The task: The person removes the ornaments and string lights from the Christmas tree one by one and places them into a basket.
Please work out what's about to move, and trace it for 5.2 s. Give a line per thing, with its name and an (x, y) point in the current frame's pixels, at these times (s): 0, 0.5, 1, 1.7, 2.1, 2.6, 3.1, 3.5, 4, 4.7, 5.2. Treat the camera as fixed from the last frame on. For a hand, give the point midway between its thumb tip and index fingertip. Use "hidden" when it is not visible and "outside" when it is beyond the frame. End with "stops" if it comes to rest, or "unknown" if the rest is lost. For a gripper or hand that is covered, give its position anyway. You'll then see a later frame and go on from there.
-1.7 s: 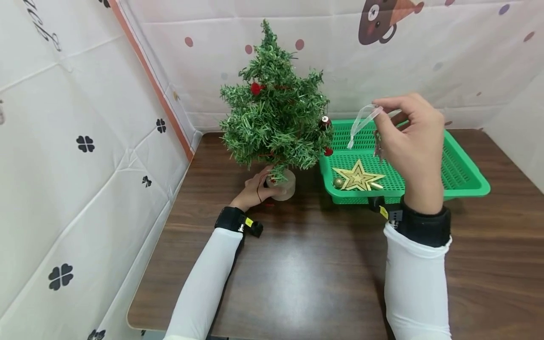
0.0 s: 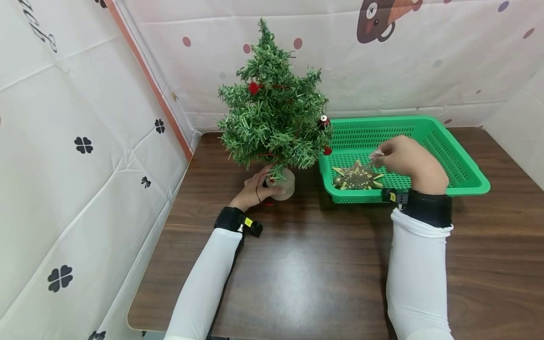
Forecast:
shiny red ball ornament: (324, 122) (324, 122) (324, 122) (321, 121) (321, 120) (321, 121) (331, 116) (339, 115) (347, 113) (362, 104) (371, 99)
right hand: (379, 161) (375, 163) (340, 128) (332, 113) (328, 116) (328, 118) (335, 111) (340, 108) (343, 104) (362, 92) (372, 86)

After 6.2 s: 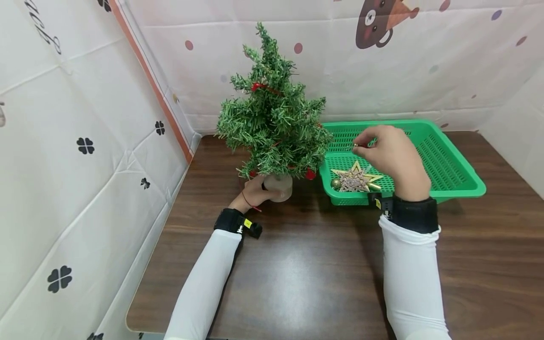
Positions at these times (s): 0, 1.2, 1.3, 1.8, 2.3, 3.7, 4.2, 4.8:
shiny red ball ornament: (361, 148) (345, 178) (344, 178) hidden hidden hidden hidden hidden
left hand: (284, 189) (284, 188) (284, 189) (285, 190) (282, 182) (274, 177) stops
right hand: (356, 149) (349, 180) (346, 180) (334, 160) (323, 134) (322, 142) (323, 137) (321, 141)

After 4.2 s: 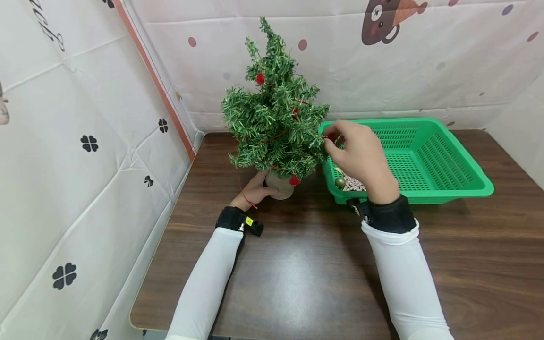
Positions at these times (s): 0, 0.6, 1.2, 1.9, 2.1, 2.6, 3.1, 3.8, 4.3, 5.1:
red string lights with clear battery box: (327, 140) (327, 140) (327, 140) (331, 148) (331, 145) (335, 144) (349, 127) (358, 125) (367, 131) (371, 131)
right hand: (327, 136) (325, 141) (335, 133) (335, 152) (333, 148) (333, 143) (344, 125) (363, 115) (365, 117) (367, 117)

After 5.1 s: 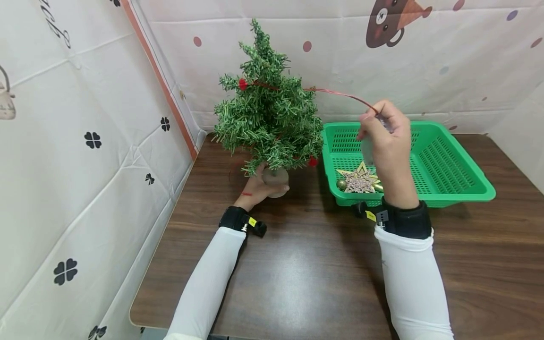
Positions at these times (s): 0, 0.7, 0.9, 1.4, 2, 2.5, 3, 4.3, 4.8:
small artificial Christmas tree: (269, 117) (270, 116) (272, 116) (274, 116) (279, 116) (281, 115) (282, 116) (288, 117) (289, 117)
red string lights with clear battery box: (374, 132) (378, 141) (373, 145) (370, 152) (355, 158) (340, 164) (336, 171) (307, 197) (344, 186)
left hand: (276, 173) (278, 173) (279, 174) (278, 175) (275, 175) (279, 188) (282, 182) (273, 179) (279, 180)
right hand: (369, 118) (385, 113) (382, 116) (379, 123) (365, 129) (356, 133) (351, 145) (328, 175) unknown

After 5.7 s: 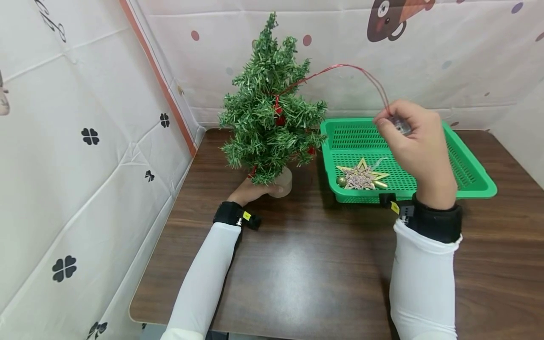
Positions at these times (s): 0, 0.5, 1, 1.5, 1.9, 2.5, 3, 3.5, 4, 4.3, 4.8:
small artificial Christmas tree: (273, 113) (273, 114) (273, 114) (273, 114) (279, 114) (286, 117) stops
red string lights with clear battery box: (400, 126) (379, 173) (344, 175) (341, 175) (334, 181) (304, 193) (294, 198) (291, 195) (286, 194) (283, 200) (286, 197)
right hand: (384, 118) (361, 152) (343, 167) (326, 129) (333, 114) (310, 112) (294, 124) (288, 128) (284, 129) (280, 133) (287, 131)

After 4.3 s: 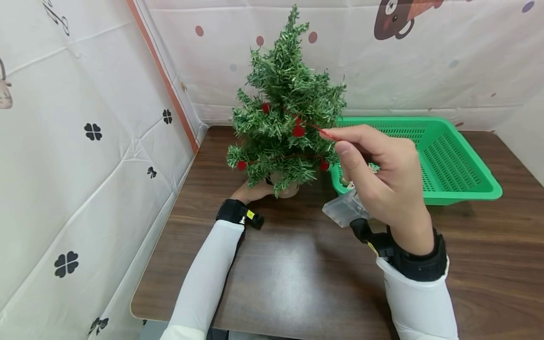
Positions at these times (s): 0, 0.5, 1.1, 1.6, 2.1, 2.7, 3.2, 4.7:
red string lights with clear battery box: (346, 208) (350, 204) (327, 210) (324, 214) (315, 216) (319, 216) (332, 216) (330, 219)
left hand: (290, 179) (288, 182) (280, 182) (287, 182) (287, 190) (284, 179) (286, 173) (285, 173)
right hand: (332, 139) (340, 136) (328, 139) (324, 145) (311, 152) (315, 151) (336, 147) (340, 162)

